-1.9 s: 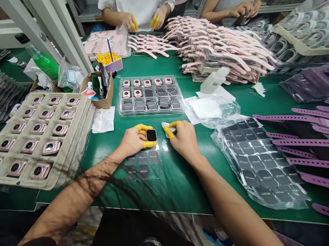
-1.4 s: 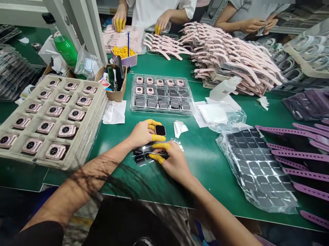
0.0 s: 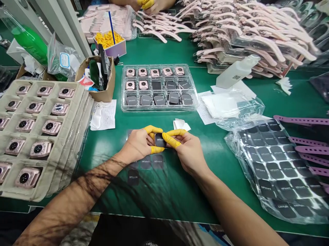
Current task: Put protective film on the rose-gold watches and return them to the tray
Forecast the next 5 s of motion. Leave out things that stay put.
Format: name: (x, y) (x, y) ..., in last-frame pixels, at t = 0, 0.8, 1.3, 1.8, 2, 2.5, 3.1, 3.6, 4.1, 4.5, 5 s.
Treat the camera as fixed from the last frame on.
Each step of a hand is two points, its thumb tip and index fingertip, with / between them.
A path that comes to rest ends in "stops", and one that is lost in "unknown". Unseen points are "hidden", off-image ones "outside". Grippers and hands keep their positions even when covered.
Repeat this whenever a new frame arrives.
rose-gold smartwatch: (160, 140) (152, 85) (156, 84) stops
rose-gold smartwatch: (143, 85) (144, 82) (144, 81) (164, 112) (166, 137) (157, 130) (157, 136) (149, 125) (149, 126) (150, 127) (162, 139)
small white wipe: (181, 125) (181, 125) (181, 125) (181, 125) (181, 125) (181, 125) (156, 133) (178, 127) stops
small clear sheet of black films: (145, 166) (145, 166) (145, 166) (145, 166) (145, 166) (145, 166) (145, 166) (145, 166) (144, 156) (146, 153) (153, 160)
black protective film: hidden hidden hidden hidden hidden (131, 176) (131, 176) (132, 172) (133, 167) (134, 187) (166, 142)
left hand: (162, 151)/(162, 134) (167, 95)/(158, 80) (141, 88)/(142, 84) (161, 104)/(160, 104) (171, 134)/(162, 132) (166, 130)/(156, 123) (164, 148)/(161, 132) (158, 133)/(148, 121) (159, 135)/(148, 121) (160, 137)/(150, 122) (164, 151)/(163, 132)
right hand: (161, 139)/(165, 136) (146, 148)/(147, 142) (148, 147)/(147, 140) (177, 137)/(174, 127) (171, 138)/(170, 126) (178, 147)/(180, 135) (164, 137)/(161, 134) (159, 151)/(157, 143) (150, 159)/(140, 157) (150, 177)/(144, 181) (166, 142)/(167, 138)

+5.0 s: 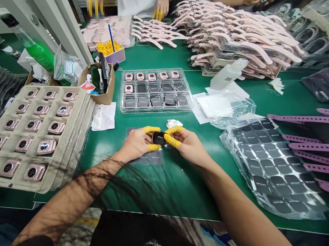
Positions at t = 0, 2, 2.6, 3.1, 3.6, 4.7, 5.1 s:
rose-gold smartwatch: (159, 138) hidden (141, 88) stops
rose-gold smartwatch: (129, 88) hidden (130, 86) (158, 132) (157, 132) stops
small white wipe: (174, 124) (174, 124) (174, 124) (174, 124) (171, 125) (154, 140) (155, 129)
right hand: (162, 140)/(163, 137) (146, 152)/(144, 148) (151, 150)/(145, 144) (167, 134)/(173, 127) (173, 126)/(172, 123) (161, 139)/(158, 138) (164, 132)/(162, 132)

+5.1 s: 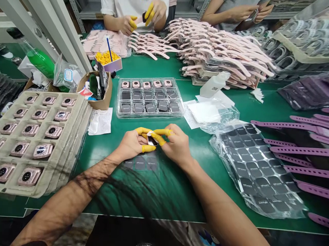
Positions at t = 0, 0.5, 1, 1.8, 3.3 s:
rose-gold smartwatch: (152, 139) (152, 140) (148, 138) (145, 139) (155, 145)
small white wipe: (151, 135) (148, 138) (167, 131) stops
black protective film: hidden hidden hidden (151, 158) (156, 145)
left hand: (157, 152)/(154, 136) (157, 152)/(153, 135) (156, 149)/(149, 133) (152, 146)/(147, 136) (156, 155)/(157, 140)
right hand: (158, 137)/(157, 138) (156, 137)/(155, 137) (152, 167)/(151, 154) (153, 154)/(152, 152) (156, 144)/(160, 141)

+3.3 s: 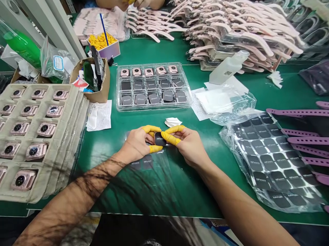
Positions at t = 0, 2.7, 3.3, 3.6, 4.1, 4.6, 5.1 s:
rose-gold smartwatch: (160, 139) (124, 85) stops
rose-gold smartwatch: (124, 72) (157, 129) (156, 136) (151, 126) (155, 130) (156, 134) (152, 133)
small white wipe: (173, 122) (173, 122) (173, 122) (173, 122) (153, 133) (169, 121) (152, 128)
left hand: (161, 149)/(161, 133) (167, 133)/(167, 125) (167, 147)/(163, 130) (162, 137)/(152, 119) (162, 143)/(157, 125) (162, 143)/(158, 127) (158, 141)/(158, 129)
right hand: (161, 139)/(164, 134) (165, 135)/(166, 123) (167, 138)/(165, 136) (173, 138)/(172, 130) (164, 132)/(161, 131) (165, 126)/(164, 126) (159, 132)/(156, 132)

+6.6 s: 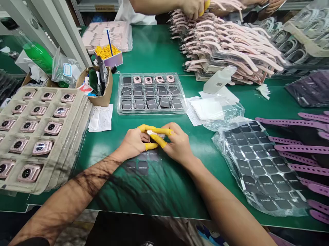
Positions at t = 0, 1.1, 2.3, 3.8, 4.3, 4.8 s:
rose-gold smartwatch: (153, 137) (152, 134) (155, 138) (126, 75) (126, 78) (126, 81)
rose-gold smartwatch: (137, 80) (137, 80) (137, 80) (137, 80) (142, 73) (154, 133)
small white wipe: (151, 133) (177, 127) stops
black protective film: hidden (132, 167) (154, 138) hidden hidden hidden
left hand: (159, 147)/(156, 131) (155, 145)/(153, 130) (158, 148)/(157, 135) (137, 75)/(134, 65) (145, 77)/(147, 74) (161, 138)/(155, 127)
right hand: (158, 137)/(156, 133) (145, 160)/(143, 154) (155, 137)/(159, 134) (146, 144)/(144, 140) (150, 141)/(148, 135) (161, 133)/(163, 129)

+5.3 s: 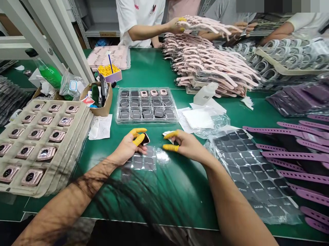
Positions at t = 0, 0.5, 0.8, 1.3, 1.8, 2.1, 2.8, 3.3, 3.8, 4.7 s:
rose-gold smartwatch: (144, 139) (151, 143) (150, 143) (149, 145) (149, 145) (149, 146) (139, 135) (143, 139) (150, 148) (150, 148)
small white wipe: (169, 135) (160, 141) (148, 151) (148, 149) (156, 150) (155, 149) (171, 134) stops
black protective film: hidden hidden hidden hidden hidden hidden (129, 165) (127, 180) (150, 146) (150, 148)
left hand: (147, 136)/(147, 133) (156, 150)/(154, 137) (152, 156)/(153, 140) (154, 156)/(155, 140) (154, 157)/(152, 142) (154, 157)/(151, 142) (148, 144)/(140, 132) (151, 150)/(144, 135) (153, 157)/(152, 143) (152, 157)/(153, 143)
right hand: (165, 144)/(166, 136) (163, 140)/(161, 138) (150, 150)/(147, 146) (151, 148)/(147, 145) (153, 147)/(150, 145) (150, 145)/(149, 144) (134, 165)/(132, 157) (143, 173)/(137, 176) (150, 147)/(153, 147) (151, 145)/(154, 146)

